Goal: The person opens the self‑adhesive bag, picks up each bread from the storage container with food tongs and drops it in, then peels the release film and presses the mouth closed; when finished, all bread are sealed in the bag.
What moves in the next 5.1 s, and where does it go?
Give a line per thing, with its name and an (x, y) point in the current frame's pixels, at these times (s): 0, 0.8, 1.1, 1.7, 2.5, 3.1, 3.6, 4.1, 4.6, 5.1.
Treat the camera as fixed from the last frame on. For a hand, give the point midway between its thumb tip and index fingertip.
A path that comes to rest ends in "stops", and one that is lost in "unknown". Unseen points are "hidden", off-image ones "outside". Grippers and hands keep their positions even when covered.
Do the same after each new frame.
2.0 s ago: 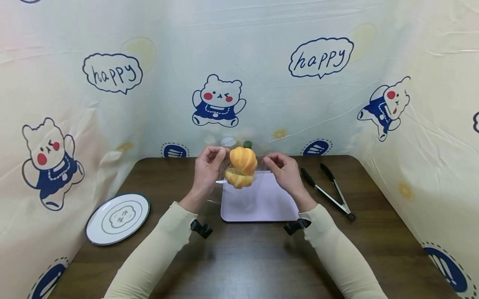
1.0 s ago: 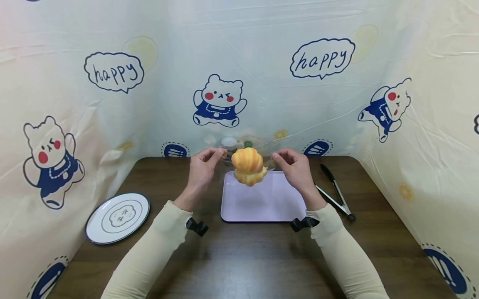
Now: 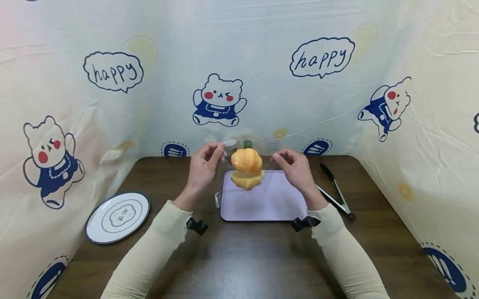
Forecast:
clear plastic bag of bread: (246, 170) (250, 169) (249, 172) (243, 179) (242, 181) (243, 183) (242, 183) (243, 180) (239, 177) (235, 175)
thin clear release film strip: hidden hidden hidden hidden hidden hidden hidden (254, 153) (270, 145) (292, 149)
left hand: (217, 148) (223, 153) (225, 153) (231, 155) (237, 157) (238, 159) (238, 159) (233, 157) (225, 154) (217, 150)
right hand: (266, 158) (269, 156) (268, 158) (259, 154) (237, 155) (238, 156) (242, 153) (255, 145) (286, 137) (312, 137)

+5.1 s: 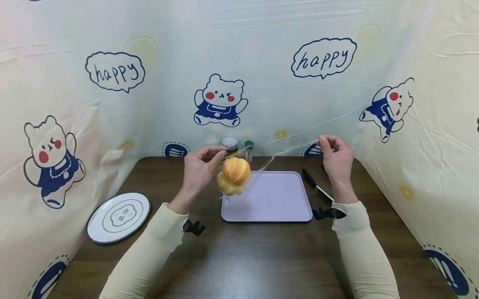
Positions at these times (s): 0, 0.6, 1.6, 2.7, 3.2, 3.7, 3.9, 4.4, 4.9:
clear plastic bag of bread: (236, 175) (232, 172) (219, 169) (220, 171) (222, 171) (229, 173) (231, 175) (236, 176) (246, 170)
thin clear release film strip: (293, 149) (304, 152) (322, 197) (324, 204) (326, 202) (324, 203) hidden hidden hidden
left hand: (218, 151) (209, 146) (204, 145) (206, 146) (209, 147) (215, 149) (217, 149) stops
right hand: (314, 137) (327, 142) (325, 173) (326, 189) (329, 179) (292, 165) (272, 168) (253, 167) (264, 159)

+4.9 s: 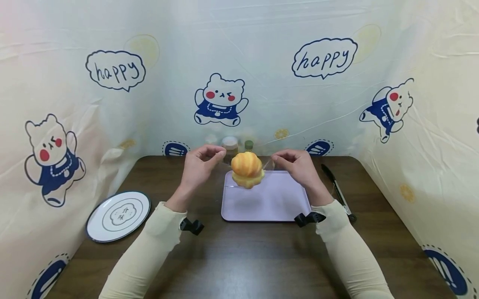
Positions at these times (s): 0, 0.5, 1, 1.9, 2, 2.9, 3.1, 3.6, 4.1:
clear plastic bag of bread: (247, 169) (252, 171) (252, 176) (250, 179) (250, 179) (252, 174) (252, 175) (253, 174) (262, 180)
left hand: (218, 151) (218, 151) (220, 151) (214, 153) (213, 153) (217, 154) (215, 152) (217, 155) (229, 165)
right hand: (265, 158) (270, 152) (271, 153) (276, 153) (276, 154) (276, 157) (275, 159) (274, 159) (267, 161)

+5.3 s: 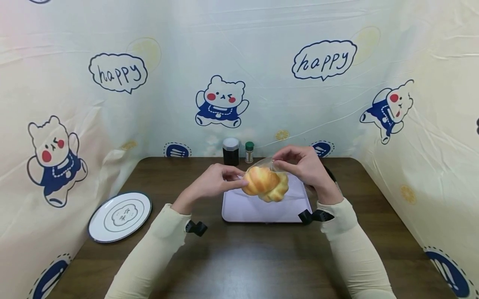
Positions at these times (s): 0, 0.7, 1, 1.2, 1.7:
clear plastic bag of bread: (266, 183) (261, 175) (257, 175) (254, 175) (238, 177)
left hand: (240, 182) (224, 168) (222, 165) (221, 162) (211, 154)
right hand: (268, 163) (277, 157) (275, 159) (274, 160) (271, 160)

